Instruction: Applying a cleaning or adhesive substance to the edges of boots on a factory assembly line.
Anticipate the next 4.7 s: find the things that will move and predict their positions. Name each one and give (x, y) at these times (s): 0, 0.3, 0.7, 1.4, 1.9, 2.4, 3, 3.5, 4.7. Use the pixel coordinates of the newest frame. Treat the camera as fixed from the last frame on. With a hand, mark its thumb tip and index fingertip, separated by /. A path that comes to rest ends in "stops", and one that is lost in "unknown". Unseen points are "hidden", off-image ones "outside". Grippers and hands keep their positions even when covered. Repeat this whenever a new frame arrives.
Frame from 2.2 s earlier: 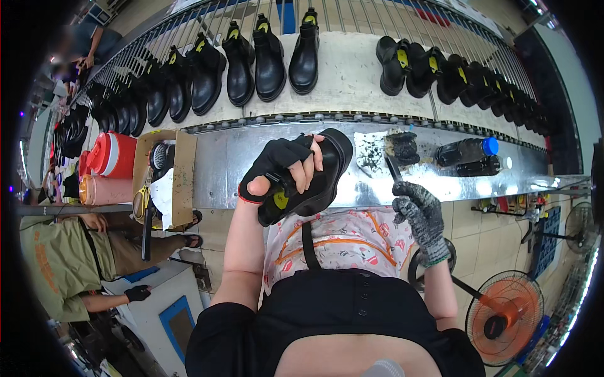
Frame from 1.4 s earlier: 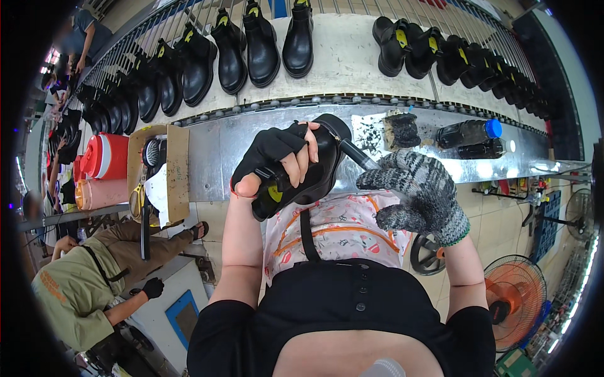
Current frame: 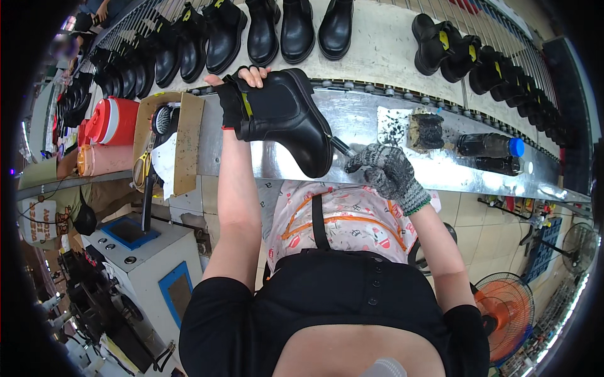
black ankle boot: (283, 118) (284, 117) (295, 116) (310, 125) (326, 147) (328, 149) (336, 152) (342, 145) (402, 34)
syringe-like applicator: (344, 149) (347, 154) (362, 161) (389, 153) (383, 153) (365, 162) (380, 187) (395, 196) (419, 159)
left hand: (202, 80)/(248, 89) (200, 78)/(244, 84) (225, 71)/(260, 72) (286, 106)/(249, 92) (308, 162)/(275, 147) (312, 195)/(298, 165) (329, 200)/(320, 174) (337, 182)/(329, 161) (422, 54)/(412, 26)
right hand: (360, 172)/(354, 166) (365, 172)/(356, 171) (374, 160)/(361, 165) (393, 154)/(392, 156) (386, 156)/(379, 153) (374, 178)/(369, 172) (400, 201)/(389, 201) (409, 234)/(399, 219) (406, 169)/(410, 171)

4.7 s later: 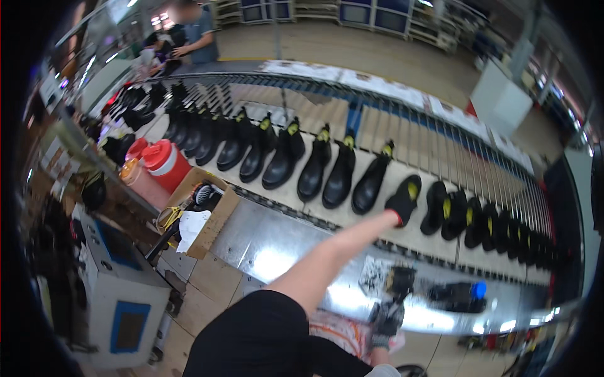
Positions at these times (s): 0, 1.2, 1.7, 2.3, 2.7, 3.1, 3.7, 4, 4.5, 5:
black ankle boot: (408, 196) (419, 209) stops
black ankle boot: (371, 182) (340, 241) (323, 265) (317, 262) (326, 266) (331, 270) (332, 271) (328, 261) (311, 247) (310, 243)
syringe-like applicator: (397, 302) (399, 306) (409, 313) (397, 307) (399, 298) (376, 280) (371, 279) (359, 275) (338, 270) (341, 284)
left hand: (421, 213)/(419, 187) (332, 265)/(331, 236) (340, 234)/(347, 220) (306, 210)/(317, 246) (303, 220)/(316, 258) (316, 227)/(325, 267) (315, 228)/(328, 267) (300, 207)/(318, 248) (278, 190)/(297, 225) (278, 183)/(299, 214)
right hand: (383, 308)/(387, 310) (386, 308)/(394, 307) (395, 311)/(412, 302) (392, 317)/(409, 306) (393, 318)/(394, 309) (367, 321)/(375, 299) (355, 324)/(366, 296) (343, 319)/(353, 292) (327, 304)/(334, 287) (337, 313)/(339, 300)

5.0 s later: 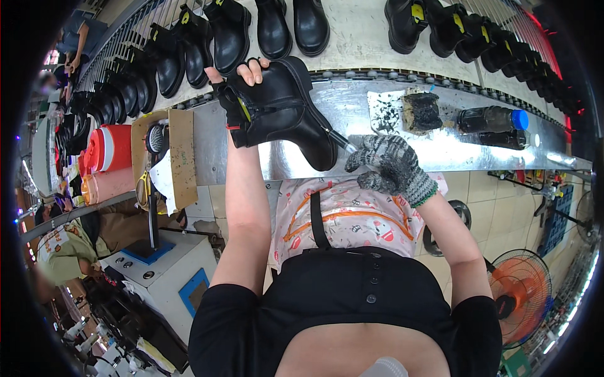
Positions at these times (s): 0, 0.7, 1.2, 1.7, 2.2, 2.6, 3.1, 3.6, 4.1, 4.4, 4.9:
black ankle boot: (283, 111) (308, 107) (309, 107) (307, 117) (325, 143) (341, 149) (348, 148) (355, 140) (349, 120) (371, 33) (388, 18)
syringe-like applicator: (343, 143) (372, 153) (388, 150) (394, 146) (390, 145) (387, 160) (403, 186) (412, 189) (434, 148) (421, 156) (415, 154)
left hand: (205, 71)/(247, 86) (248, 54)/(269, 51) (259, 57)/(256, 57) (274, 91)/(244, 86) (302, 155)/(267, 141) (333, 184)/(327, 161) (348, 179)/(345, 160) (344, 159)/(349, 151) (331, 137)/(341, 130) (358, 39)/(358, 37) outside
right hand: (356, 181)/(351, 164) (382, 151)/(370, 157) (391, 156)/(386, 153) (398, 153)/(392, 148) (396, 151)/(389, 148) (396, 177)/(389, 172) (415, 216)/(405, 208) (404, 251)/(409, 214) (436, 165)/(441, 146) (405, 163)/(416, 153) (401, 158)/(408, 152)

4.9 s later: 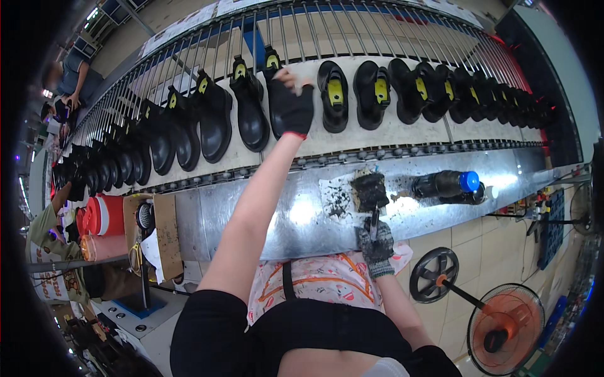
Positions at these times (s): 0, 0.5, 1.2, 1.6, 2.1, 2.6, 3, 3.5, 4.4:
black ankle boot: (277, 90) (298, 113) (270, 216) (268, 219) (252, 237) (266, 250) (267, 252) (264, 250) (241, 209)
syringe-like applicator: (375, 223) (381, 223) (388, 223) (376, 220) (383, 219) (333, 232) (323, 237) (321, 233) (292, 232)
left hand: (309, 79)/(290, 69) (302, 96)/(278, 100) (261, 186)/(252, 172) (248, 141)/(275, 165) (186, 235)/(242, 229) (201, 264)/(260, 250) (200, 267)/(261, 255) (200, 265)/(258, 252) (167, 190)/(209, 195)
right hand: (361, 230)/(368, 223) (365, 228)/(373, 222) (372, 227)/(383, 210) (370, 235)/(388, 211) (377, 241)/(386, 224) (345, 274)/(343, 251) (331, 293)/(326, 257) (338, 286)/(328, 255) (313, 251)/(304, 247)

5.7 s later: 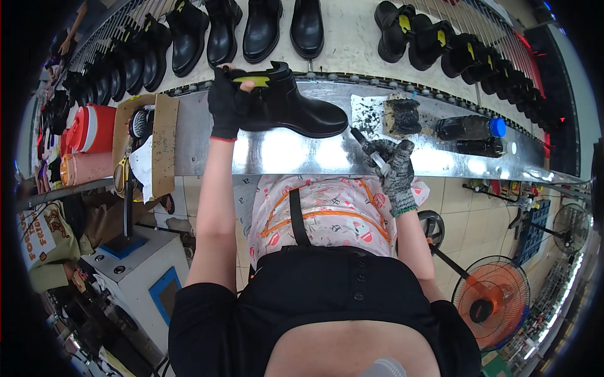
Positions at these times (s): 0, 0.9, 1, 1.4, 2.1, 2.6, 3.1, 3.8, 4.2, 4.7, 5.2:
black ankle boot: (286, 106) (310, 132) (311, 133) (313, 138) (322, 131) (320, 123) (343, 84) hidden hidden hidden hidden
black ankle boot: (307, 27) (307, 27) (307, 27) (307, 27) (307, 27) (307, 27) (307, 27) (307, 27) (332, 15) (273, 107) (283, 120)
syringe-like applicator: (368, 148) (358, 146) (354, 146) (359, 163) (376, 184) (371, 180) (402, 161) (396, 156) (392, 155) (397, 149) (402, 148)
left hand: (255, 79)/(233, 69) (295, 163)/(270, 137) (297, 169)/(274, 143) (298, 186)/(290, 161) (316, 171)/(312, 148) (304, 152)/(315, 140) (322, 105)/(327, 91) (348, 3)/outside (324, 35)/(300, 14) (283, 125)/(254, 100) (381, 117)/(383, 96)
right hand: (406, 140)/(371, 145) (363, 153)/(356, 148) (360, 155)/(353, 152) (368, 160)/(355, 159) (387, 210)/(380, 204) (386, 217)/(375, 208) (389, 163)/(407, 147) (381, 160)/(386, 155) (379, 160)/(386, 153) (390, 154)/(388, 152) (386, 153)/(393, 146)

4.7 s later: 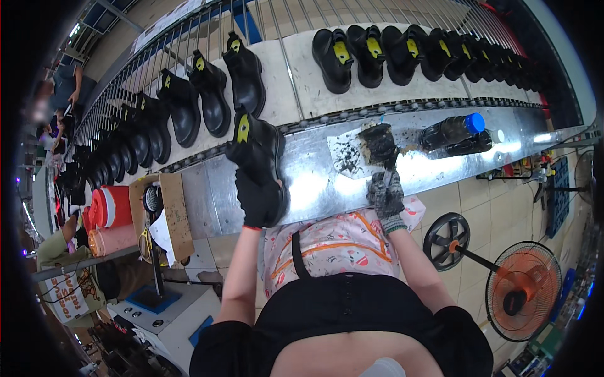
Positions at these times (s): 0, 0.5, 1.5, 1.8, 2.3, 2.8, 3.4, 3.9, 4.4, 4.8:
black ankle boot: (260, 168) (266, 180) (266, 180) (266, 180) (266, 180) (268, 186) (277, 192) (278, 191) (273, 189) (258, 181)
syringe-like applicator: (387, 172) (391, 170) (388, 172) (388, 175) (393, 182) (392, 180) (336, 167) (324, 167) (320, 163) (299, 169)
left hand: (275, 179)/(245, 162) (354, 153)/(350, 133) (370, 97)/(368, 90) (363, 169)/(361, 140) (261, 153)/(257, 133) (223, 126)/(257, 151) (217, 153)/(264, 184) (221, 151)/(270, 184) (215, 149)/(264, 179) (194, 147)/(238, 168)
right hand: (382, 179)/(380, 178) (377, 179)/(382, 170) (378, 181)/(378, 177) (376, 182)/(381, 175) (382, 189)/(390, 173) (385, 198)/(403, 174) (350, 207)/(343, 187) (336, 220)/(331, 183) (340, 207)/(326, 187) (311, 214)/(305, 190)

